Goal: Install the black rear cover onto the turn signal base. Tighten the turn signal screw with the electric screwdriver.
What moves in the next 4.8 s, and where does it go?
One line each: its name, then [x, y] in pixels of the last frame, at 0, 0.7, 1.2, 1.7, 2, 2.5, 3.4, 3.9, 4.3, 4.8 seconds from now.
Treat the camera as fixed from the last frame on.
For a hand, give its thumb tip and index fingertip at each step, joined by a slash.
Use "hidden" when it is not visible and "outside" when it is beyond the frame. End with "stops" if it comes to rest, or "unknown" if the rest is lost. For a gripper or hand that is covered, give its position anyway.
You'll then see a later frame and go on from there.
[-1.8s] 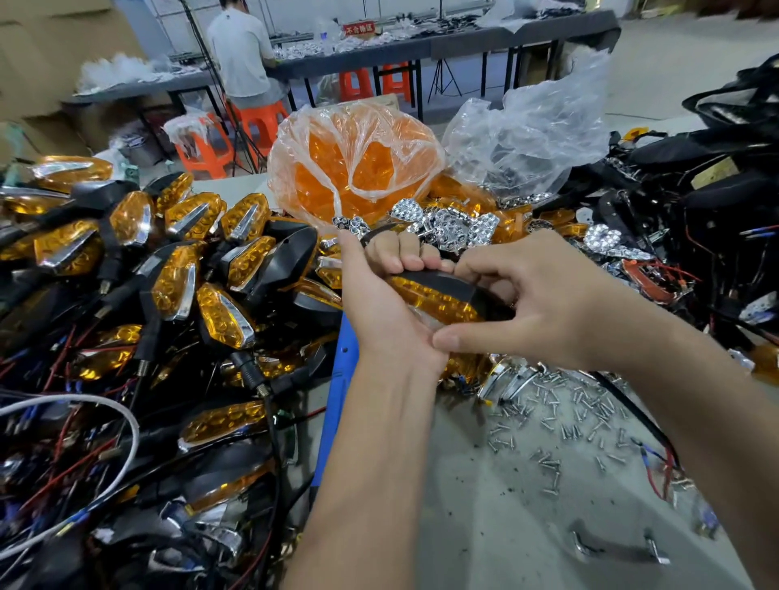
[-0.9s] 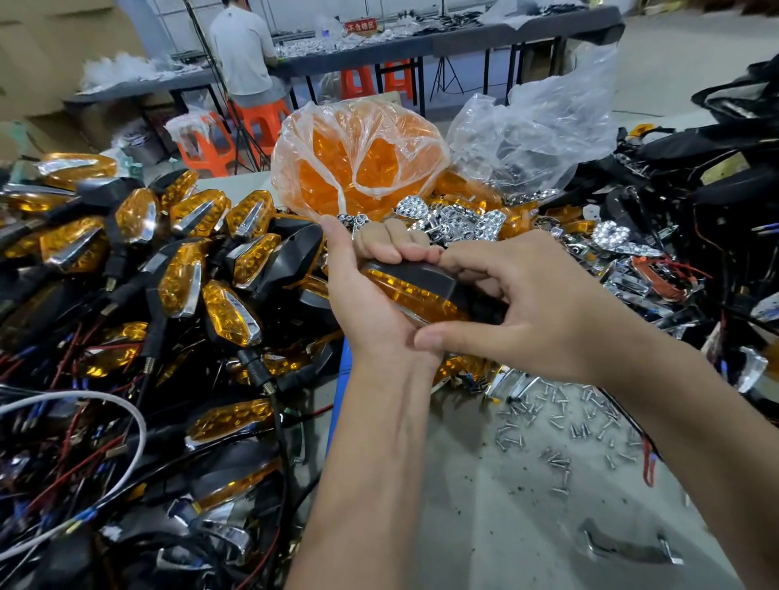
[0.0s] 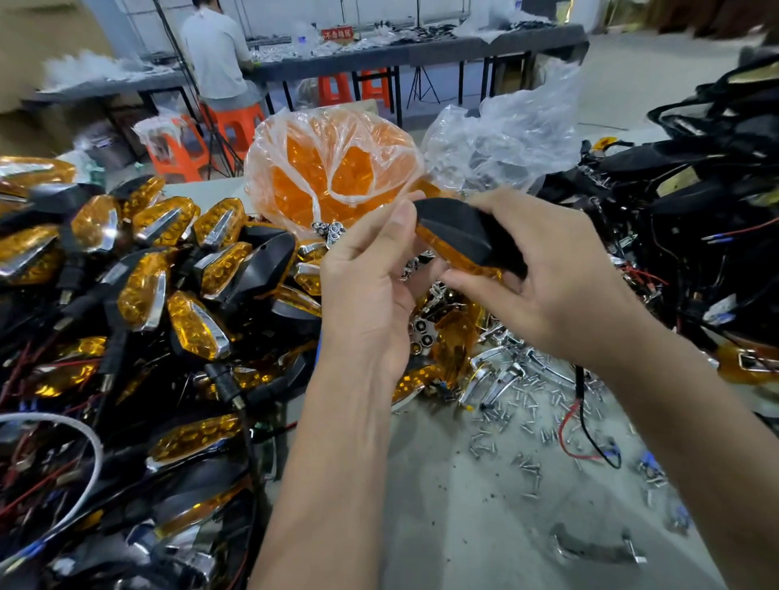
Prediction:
black and amber turn signal with wire: [463, 237] [353, 217] [439, 242] [469, 262] [466, 266] [463, 264] [485, 244] [471, 250] [478, 270] [462, 264]
small silver screw: hidden hidden hidden hidden [510, 244] [523, 207] hidden hidden hidden hidden
left hand: [411, 211]/[422, 205] [349, 189]/[403, 202] [420, 212]/[476, 231] [485, 255]/[491, 254] [484, 248]/[494, 256] [454, 223]/[523, 241] [472, 205]/[496, 226] [464, 217]/[479, 243] [490, 277]/[471, 269] [485, 291]/[464, 242]
right hand: [441, 271]/[460, 228] [518, 239]/[537, 263] [517, 400]/[539, 391] [510, 333]/[522, 339] [516, 250]/[517, 252] [529, 207]/[531, 211] [484, 220]/[484, 170] [478, 214]/[465, 192] [477, 259]/[469, 255] [474, 259]/[476, 234]

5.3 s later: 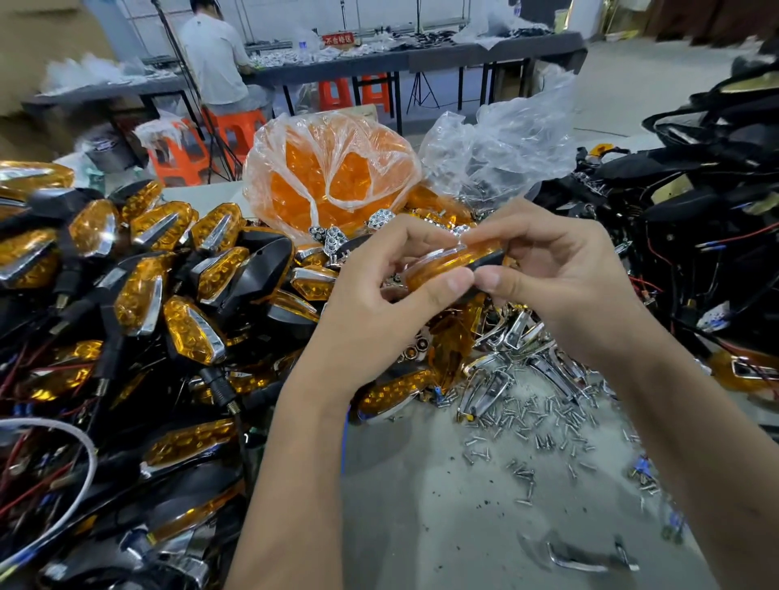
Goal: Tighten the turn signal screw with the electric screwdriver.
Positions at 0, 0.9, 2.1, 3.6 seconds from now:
black and amber turn signal with wire: [453, 265] [435, 273] [447, 293] [447, 280]
left hand: [465, 269]/[455, 248] [453, 239]/[452, 250] [483, 287]/[461, 279] [491, 300]/[481, 262]
right hand: [475, 272]/[464, 238] [502, 223]/[482, 215] [468, 266]/[472, 271] [486, 227]/[486, 247]

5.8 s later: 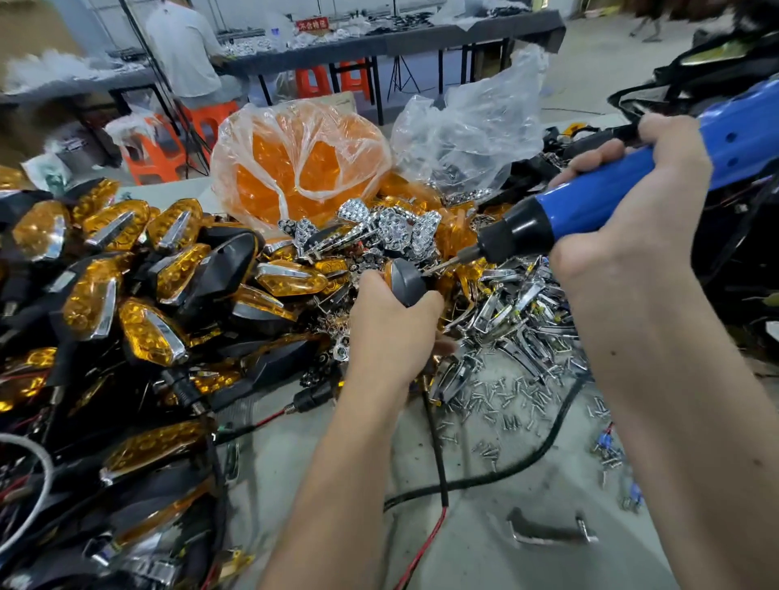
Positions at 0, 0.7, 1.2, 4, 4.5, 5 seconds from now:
black and amber turn signal with wire: [405, 292] [410, 293] [366, 289] [390, 297] [394, 281] [347, 287]
blue electric screwdriver: hidden hidden [530, 188] hidden hidden [522, 243]
left hand: [434, 296]/[412, 288] [434, 297]/[411, 291] [389, 293]/[371, 293] [411, 305]/[403, 303] [424, 283]/[411, 286] [338, 247]/[367, 262]

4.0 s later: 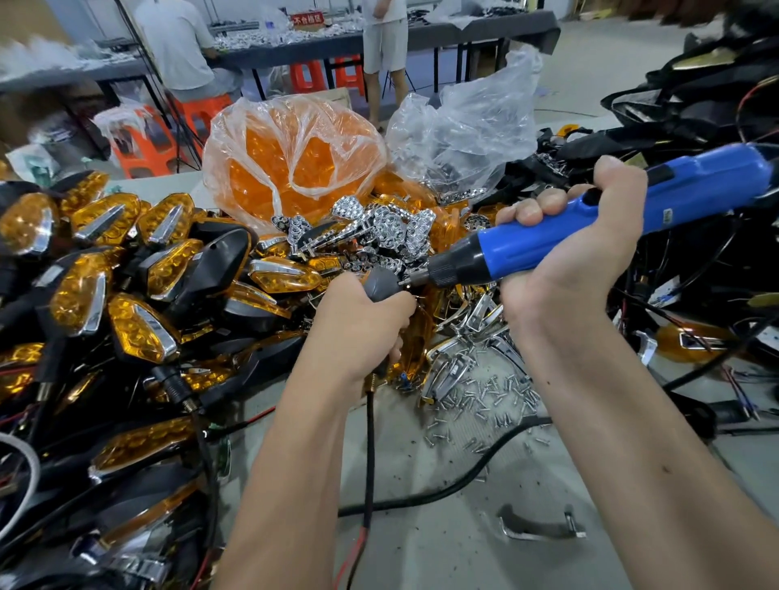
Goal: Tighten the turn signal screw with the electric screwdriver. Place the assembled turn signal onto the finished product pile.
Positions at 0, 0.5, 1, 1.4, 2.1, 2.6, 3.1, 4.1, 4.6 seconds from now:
black and amber turn signal with wire: [381, 294] [385, 279] [338, 284] [375, 267] [418, 239] [103, 200] [33, 224] [79, 231] [79, 231]
blue electric screwdriver: hidden hidden [513, 241] [478, 299] [475, 343] stops
left hand: [402, 303]/[394, 301] [416, 281]/[402, 284] [329, 244]/[359, 259] [372, 267]/[383, 257] [431, 283]/[374, 255] outside outside [398, 249]/[402, 245] [353, 276]/[358, 268]

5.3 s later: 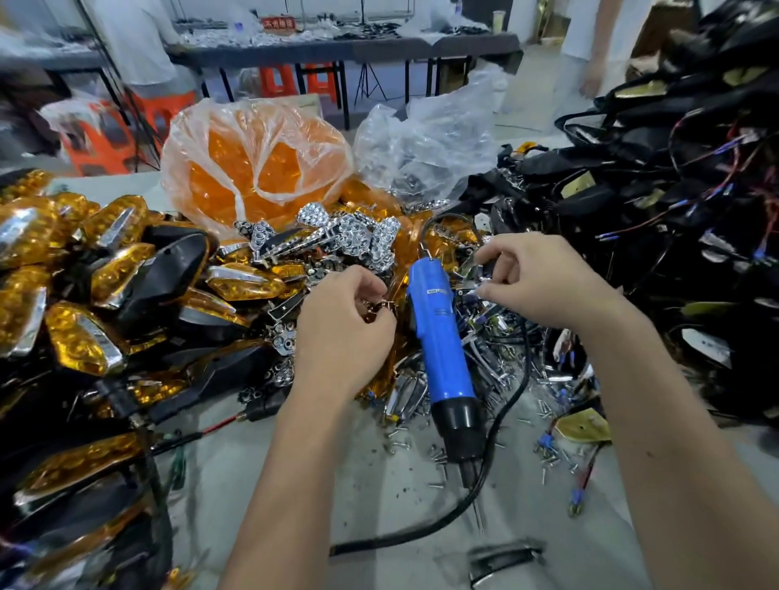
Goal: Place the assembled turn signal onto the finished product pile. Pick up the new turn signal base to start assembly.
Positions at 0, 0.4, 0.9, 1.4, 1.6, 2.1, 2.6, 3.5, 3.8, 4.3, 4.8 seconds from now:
amber plastic lens: hidden hidden [387, 322] [329, 292] [280, 282] [284, 271] [320, 277] [333, 259] stops
chrome trim strip: hidden hidden hidden [401, 404] [394, 376] [377, 302] [381, 219] [384, 267] [378, 280] [375, 283] [367, 285]
left hand: [385, 311]/[390, 291] [379, 355]/[386, 300] [365, 307]/[371, 301] [314, 278]/[329, 282] [281, 276]/[296, 278] [230, 221]/[317, 251] [269, 224]/[357, 261] [375, 264]/[367, 257] [372, 263]/[356, 262] [365, 265]/[359, 272] [333, 256]/[351, 263]
right hand: [477, 286]/[474, 265] [456, 248]/[446, 248] [436, 283]/[438, 291] [405, 404]/[398, 395] [386, 446]/[396, 400] [389, 294]/[391, 302] [404, 221]/[397, 205] [391, 258]/[395, 215] [381, 258]/[372, 275] [381, 263]/[371, 278] [367, 264]/[362, 274]

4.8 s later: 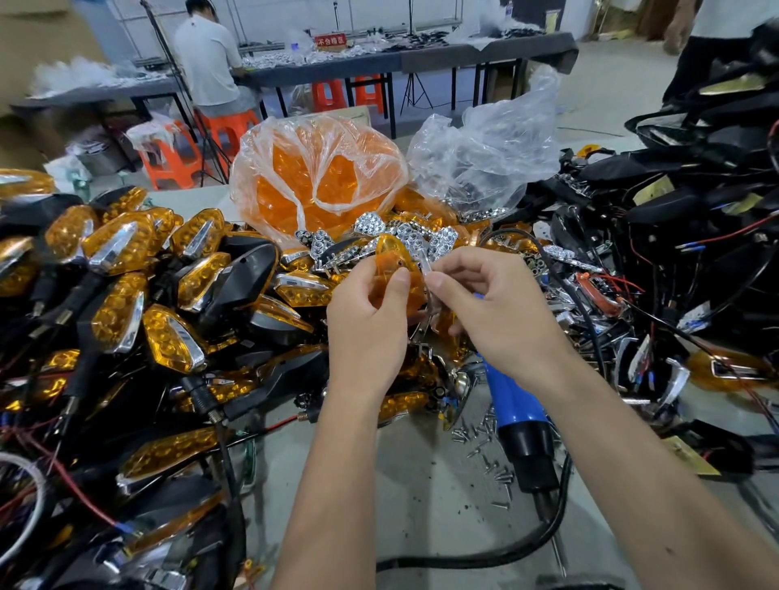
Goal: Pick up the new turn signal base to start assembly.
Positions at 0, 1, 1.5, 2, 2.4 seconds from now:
amber plastic lens: [397, 273] [409, 291] [419, 293] [414, 271] [404, 250]
chrome trim strip: [430, 296] [439, 299] [436, 299] [421, 279] [406, 261]
left hand: [397, 266]/[414, 273] [406, 291]/[430, 284] [417, 292]/[441, 280] [423, 253]/[435, 267] [418, 254]/[414, 256]
right hand: [430, 275]/[425, 284] [437, 281]/[427, 281] [434, 286]/[422, 260] [416, 296]/[425, 272] [423, 281]/[428, 273]

